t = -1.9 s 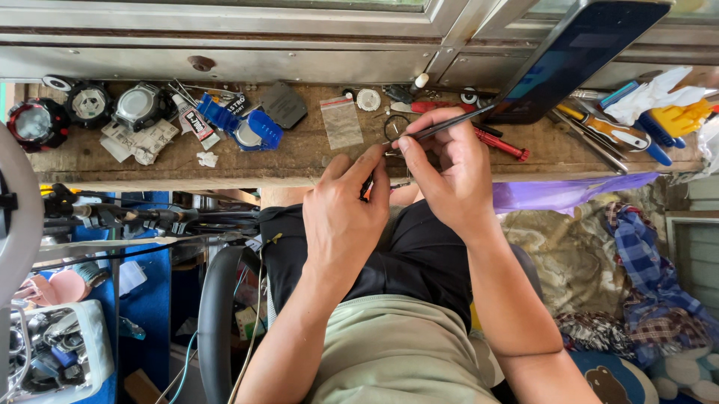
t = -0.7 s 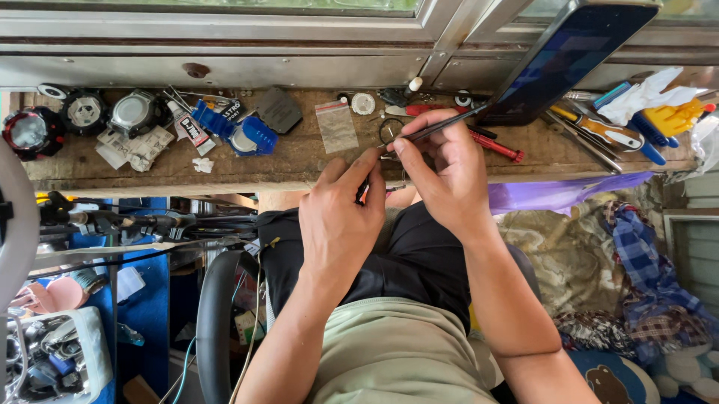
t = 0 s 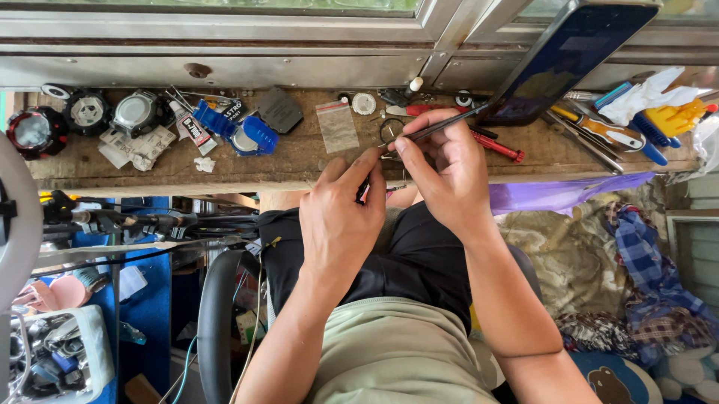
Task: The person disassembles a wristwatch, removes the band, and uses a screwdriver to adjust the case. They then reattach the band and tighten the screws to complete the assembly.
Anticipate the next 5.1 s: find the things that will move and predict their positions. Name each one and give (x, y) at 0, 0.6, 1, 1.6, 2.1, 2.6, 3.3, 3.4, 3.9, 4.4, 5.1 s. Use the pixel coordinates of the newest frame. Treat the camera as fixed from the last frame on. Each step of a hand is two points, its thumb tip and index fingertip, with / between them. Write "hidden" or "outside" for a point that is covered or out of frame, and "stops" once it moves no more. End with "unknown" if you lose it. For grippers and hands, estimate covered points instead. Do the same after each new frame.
metal-band wristwatch: (363, 191) (363, 191) (360, 192) (363, 190) (367, 190) (369, 189) (377, 186) (381, 180) (376, 178) stops
left hand: (377, 166)/(383, 153) (376, 166)/(384, 151) (376, 165)/(385, 153) (379, 163)/(384, 155) (379, 164)/(386, 154) (379, 164)/(385, 155) (378, 167)/(382, 177) (379, 166)/(382, 175) (379, 161)/(385, 159) (379, 162)/(385, 160) (382, 162)/(379, 170)
right hand: (405, 143)/(413, 131) (402, 144)/(410, 132) (400, 147)/(407, 135) (397, 147)/(406, 137) (395, 150)/(403, 139) (398, 151)/(406, 140) (401, 151)/(410, 142) (399, 152)/(409, 142) (403, 149)/(410, 140) (400, 150)/(407, 141) (399, 151)/(400, 142)

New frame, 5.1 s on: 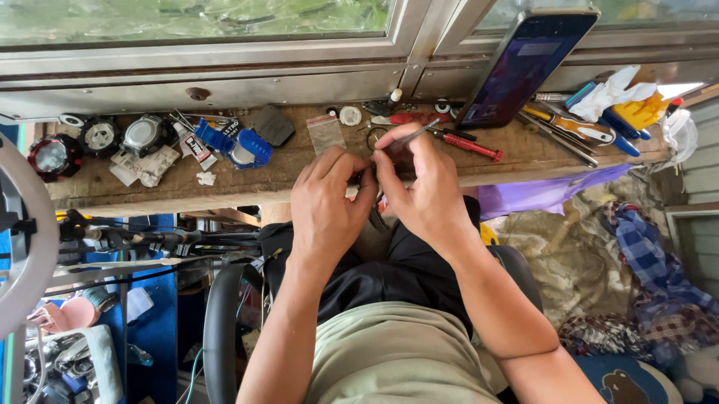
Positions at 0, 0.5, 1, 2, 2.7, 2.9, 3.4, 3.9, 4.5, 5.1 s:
metal-band wristwatch: (359, 183) (356, 182) (355, 182) (355, 182) (356, 181) (362, 178) (365, 182) (366, 178) (373, 200) (375, 215)
black tweezers: (407, 138) (410, 131) (416, 131) (414, 132) (412, 136) (415, 140) (419, 146) (401, 176) (402, 190) (403, 197)
left hand: (367, 166)/(365, 173) (366, 168)/(363, 169) (366, 169)/(365, 169) (364, 169)/(365, 169) (366, 169)/(364, 170) (367, 167)/(366, 170) (364, 167)/(369, 170) (365, 166)/(368, 167) (367, 161)/(372, 159) (363, 153)/(370, 143)
right hand: (381, 153)/(380, 145) (378, 150)/(373, 137) (386, 149)/(382, 136) (380, 152)/(379, 140) (378, 154)/(376, 144) (379, 154)/(376, 145) (385, 157)/(380, 147) (414, 157)/(403, 166) (380, 167)/(385, 163) (393, 162)/(396, 156)

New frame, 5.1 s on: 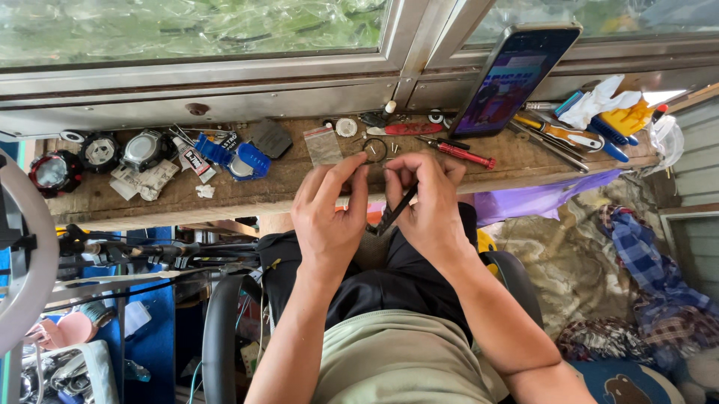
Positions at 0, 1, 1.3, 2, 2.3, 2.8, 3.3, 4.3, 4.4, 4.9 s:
metal-band wristwatch: (372, 226) (372, 212) (373, 201) (371, 233) (349, 251) (392, 259) (395, 268) (360, 273) stops
black tweezers: (399, 208) (490, 252) (531, 272) (559, 303) (521, 297) (454, 311) (463, 301) (428, 181) (426, 176) (413, 174)
left hand: (359, 166)/(366, 156) (344, 181)/(335, 166) (310, 193)/(303, 178) (343, 234)/(338, 200) (324, 244)/(320, 207) (369, 255)/(344, 211) (369, 256)/(366, 224) (351, 264)/(380, 278) (346, 262)/(378, 273) (346, 264)/(385, 268)
right hand: (388, 173)/(391, 168) (465, 189)/(463, 166) (510, 203)/(516, 181) (490, 258)/(494, 268) (469, 265)/(462, 282) (433, 266)/(410, 234) (416, 267)/(417, 270) (442, 183)/(433, 171) (442, 181)/(430, 167) (413, 144)/(402, 128)

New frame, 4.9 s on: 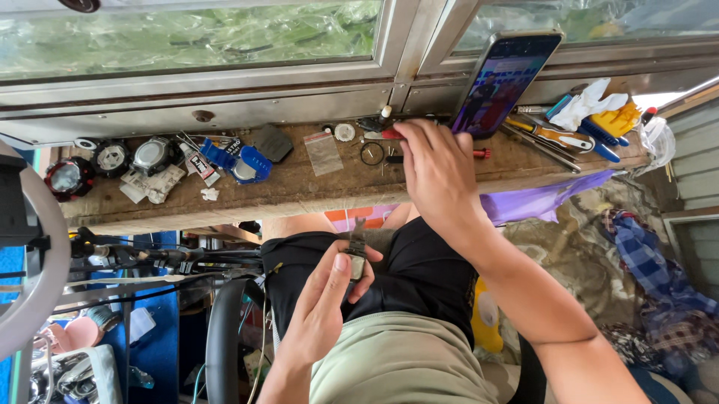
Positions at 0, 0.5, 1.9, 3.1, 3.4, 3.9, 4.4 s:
metal-band wristwatch: (355, 265) (355, 265) (361, 257) (376, 249) (374, 251) (379, 250) (361, 223)
red-handled pry knife: (391, 134) (391, 132) (389, 247) (408, 247) (405, 249) (411, 251) (439, 229)
left hand: (341, 255)/(379, 260) (342, 256)/(379, 259) (393, 262)/(351, 234) (399, 241)/(379, 252) (391, 237)/(382, 254) (398, 242)/(384, 254) (350, 225)/(383, 216)
right hand: (406, 143)/(396, 128) (401, 136)/(393, 127) (400, 254)/(394, 244) (404, 254)/(409, 259) (403, 256)/(404, 261) (406, 256)/(405, 256) (419, 241)/(415, 234)

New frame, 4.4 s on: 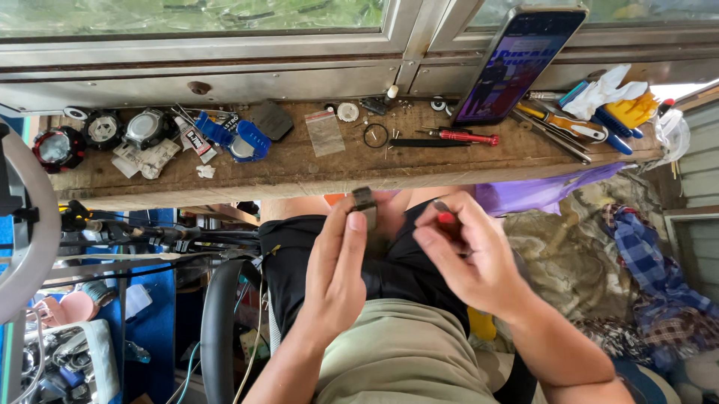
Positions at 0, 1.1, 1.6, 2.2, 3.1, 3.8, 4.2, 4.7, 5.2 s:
metal-band wristwatch: (364, 209) (400, 242) (399, 244) (392, 243) (377, 239) (376, 243) (376, 248) (378, 257) (381, 266)
red-handled pry knife: (446, 219) (440, 207) (438, 205) (434, 200) (406, 229) (403, 238) (401, 244) hidden hidden
left hand: (352, 211)/(387, 202) (415, 270)/(405, 224) (409, 256)/(400, 235) (391, 242)/(408, 254) (401, 245)/(398, 197) (387, 256)/(397, 207) (396, 260)/(394, 227) (394, 245)/(396, 246) (401, 243)/(390, 256)
right hand: (423, 230)/(419, 223) (415, 224)/(403, 229) (414, 221)/(405, 226) (424, 202)/(409, 200) (408, 230)/(407, 236) (409, 239)/(409, 245) (414, 249)/(411, 249) (409, 259)/(428, 274) (411, 259)/(431, 277)

